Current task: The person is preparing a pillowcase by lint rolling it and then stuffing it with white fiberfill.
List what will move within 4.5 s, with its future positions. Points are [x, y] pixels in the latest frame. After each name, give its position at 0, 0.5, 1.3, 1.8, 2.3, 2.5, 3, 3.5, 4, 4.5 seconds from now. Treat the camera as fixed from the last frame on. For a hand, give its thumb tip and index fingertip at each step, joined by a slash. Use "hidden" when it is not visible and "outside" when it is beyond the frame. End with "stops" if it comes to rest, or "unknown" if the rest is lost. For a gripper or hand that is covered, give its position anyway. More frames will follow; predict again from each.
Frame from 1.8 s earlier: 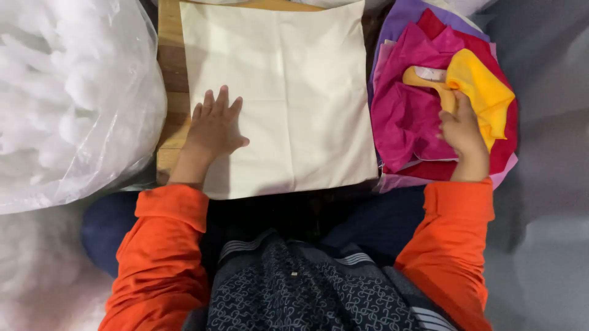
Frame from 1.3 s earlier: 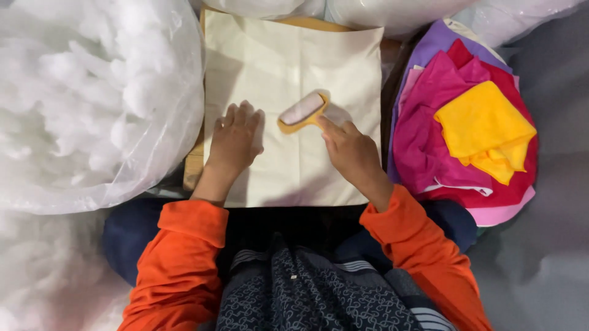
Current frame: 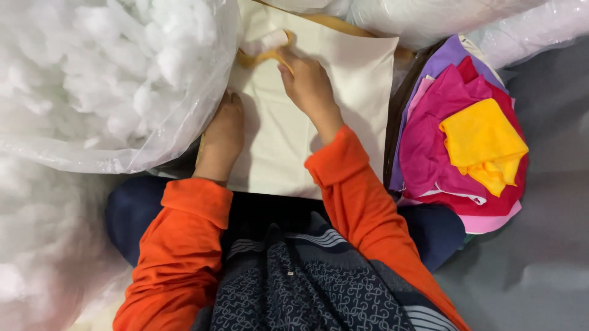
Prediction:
lint roller with yellow handle: [271, 52] [348, 160] [308, 148] [311, 82] [333, 126] [357, 183] [330, 36] [363, 175] [366, 48] [377, 163]
left hand: [228, 122]/[233, 99] [228, 126]/[234, 96] [267, 117]/[276, 91] [291, 153]/[279, 102] [294, 151]/[277, 104] [310, 154]/[306, 110] [311, 168]/[301, 121] [314, 163]/[316, 126] [311, 175]/[310, 132] [314, 162]/[307, 126]
right hand: [279, 67]/[275, 54] [365, 173]/[356, 156] [323, 167]/[312, 149] [318, 96]/[318, 81] [344, 145]/[338, 125] [369, 195]/[364, 182] [335, 44]/[336, 33] [375, 190]/[371, 175] [369, 58]/[372, 48] [384, 180]/[381, 164]

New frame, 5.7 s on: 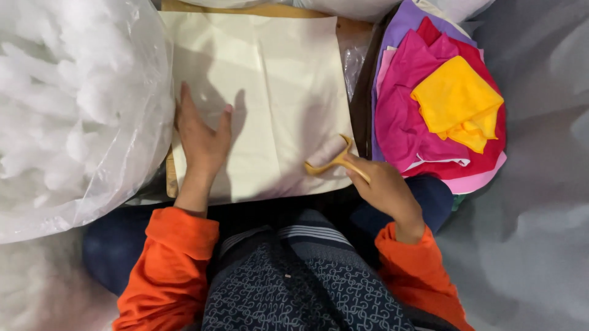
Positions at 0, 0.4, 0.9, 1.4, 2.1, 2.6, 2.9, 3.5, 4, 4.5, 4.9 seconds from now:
cream fabric pillowcase: [260, 106] [260, 106] [260, 106] [260, 106] [260, 106] [260, 106] [260, 106] [260, 106] [260, 106] [311, 102] [373, 161]
lint roller with yellow handle: [335, 159] [254, 37] [320, 167] [236, 51] [321, 168] [218, 43] [277, 111] [359, 116] [343, 126] [497, 73] outside
left hand: [228, 111]/[185, 85] [233, 139]/[186, 89] [224, 144]/[187, 105] [225, 145]/[190, 105] [225, 157]/[210, 105] [238, 165]/[208, 105] [236, 164]/[210, 110] [298, 200]/[295, 141] [316, 209]/[326, 151] [255, 142]/[259, 137] [229, 171]/[190, 120]
right hand: [351, 171]/[340, 155] [263, 46]/[261, 33] [334, 179]/[328, 166] [247, 62]/[243, 53] [337, 182]/[327, 165] [231, 50]/[230, 48] [288, 123]/[288, 119] [361, 143]/[369, 149] [346, 161]/[350, 151] [441, 125]/[461, 134] outside

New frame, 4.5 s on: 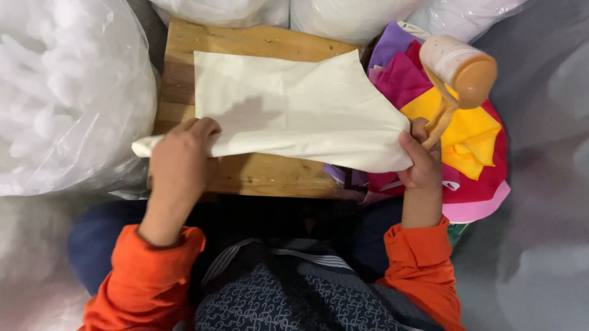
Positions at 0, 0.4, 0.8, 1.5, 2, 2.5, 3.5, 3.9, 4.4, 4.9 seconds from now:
cream fabric pillowcase: [285, 110] [314, 160] [275, 127] [259, 119] [234, 112] stops
lint roller with yellow handle: [454, 85] outside [417, 26] [295, 115] [291, 97] [207, 54] [221, 48] [273, 138] [230, 107] [292, 173]
left hand: [214, 138]/[218, 134] [103, 129]/[64, 78] [205, 25]/outside [261, 161]/[251, 117] [250, 171]/[242, 130] [242, 169]/[230, 122] [230, 154]/[222, 124] [201, 141]/[205, 115] [200, 129]/[195, 109] [242, 142]/[237, 108]
right hand: [401, 136]/[423, 146] [551, 164]/[537, 166] [386, 65]/[418, 43] [311, 128]/[321, 129] [304, 116]/[307, 93] [223, 67]/[221, 46] [233, 62]/[234, 44] [285, 158]/[289, 136] [245, 123]/[245, 103] [306, 189]/[303, 170]

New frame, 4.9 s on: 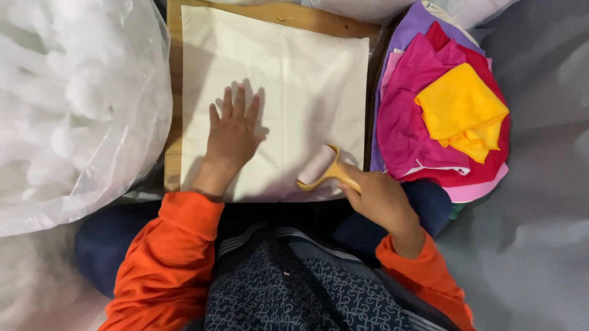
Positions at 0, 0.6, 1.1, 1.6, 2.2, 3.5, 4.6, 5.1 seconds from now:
lint roller with yellow handle: [327, 171] [292, 45] [333, 146] [326, 79] [356, 153] [256, 138] [255, 67] [305, 140]
left hand: [265, 137]/[257, 98] [265, 167]/[254, 101] [266, 163]/[256, 104] [287, 167]/[282, 112] [283, 166]/[279, 110] [216, 137]/[231, 108] [216, 159]/[236, 126] [223, 162]/[237, 126]
right hand: [344, 188]/[337, 167] [306, 63]/[297, 40] [348, 162]/[335, 145] [338, 98]/[331, 77] [371, 171]/[363, 150] [275, 159]/[260, 141] [268, 85]/[258, 68] [321, 157]/[308, 139]

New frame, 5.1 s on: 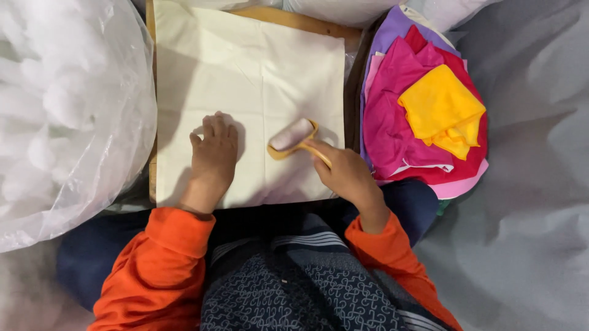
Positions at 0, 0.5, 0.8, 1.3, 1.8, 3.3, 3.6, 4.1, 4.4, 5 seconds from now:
cream fabric pillowcase: [250, 109] [250, 109] [250, 109] [250, 109] [250, 109] [274, 99] [276, 84] [275, 81] [266, 103] [263, 130]
lint roller with yellow handle: [298, 143] [238, 49] [307, 155] [250, 70] [314, 133] [422, 77] stops
left hand: [215, 168]/[228, 131] [222, 142]/[230, 112] [228, 161]/[235, 123] [241, 157]/[240, 123] [233, 162]/[240, 125] [328, 164]/[351, 102] [319, 111]/[318, 106] [311, 119]/[319, 109] [261, 77]/[262, 84] [284, 130]/[290, 92]
right hand: [315, 158]/[301, 141] [253, 65]/[242, 46] [326, 168]/[313, 154] [265, 83]/[254, 72] [329, 149]/[318, 135] [371, 75]/[357, 77] [382, 55]/[371, 58] [381, 56]/[376, 62] [308, 176]/[312, 173] [317, 81]/[311, 76]

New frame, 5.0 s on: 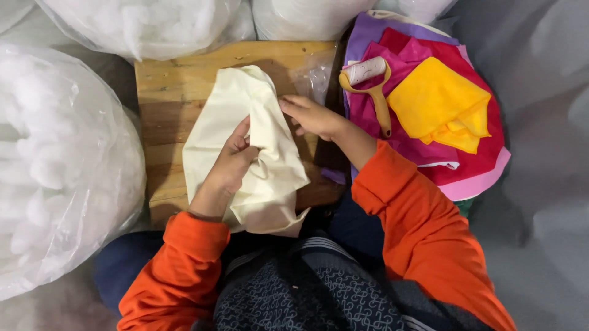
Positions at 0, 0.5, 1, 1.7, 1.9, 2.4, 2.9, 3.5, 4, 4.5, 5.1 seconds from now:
cream fabric pillowcase: [247, 154] [253, 172] [269, 103] [250, 100] [248, 97] [245, 127] [223, 116] [223, 124] [260, 109] [245, 112] [281, 97]
left hand: [256, 154]/[257, 117] [251, 127]/[251, 128] [234, 140]/[148, 88] [110, 130]/[72, 148] [193, 129]/[183, 119] [124, 123]/[118, 88] [119, 138]/[138, 101] [85, 147]/[144, 93] [147, 124]/[144, 98] [190, 136]/[159, 93] [198, 121]/[195, 124]
right hand: [278, 103]/[279, 98] [256, 145]/[257, 154] [349, 99]/[343, 87] [368, 45]/[393, 30] [351, 90]/[334, 76] [331, 98]/[323, 77] [333, 74]/[304, 76] [314, 130]/[317, 93] [376, 58]/[352, 60] [329, 114]/[329, 93] [366, 61]/[367, 52]

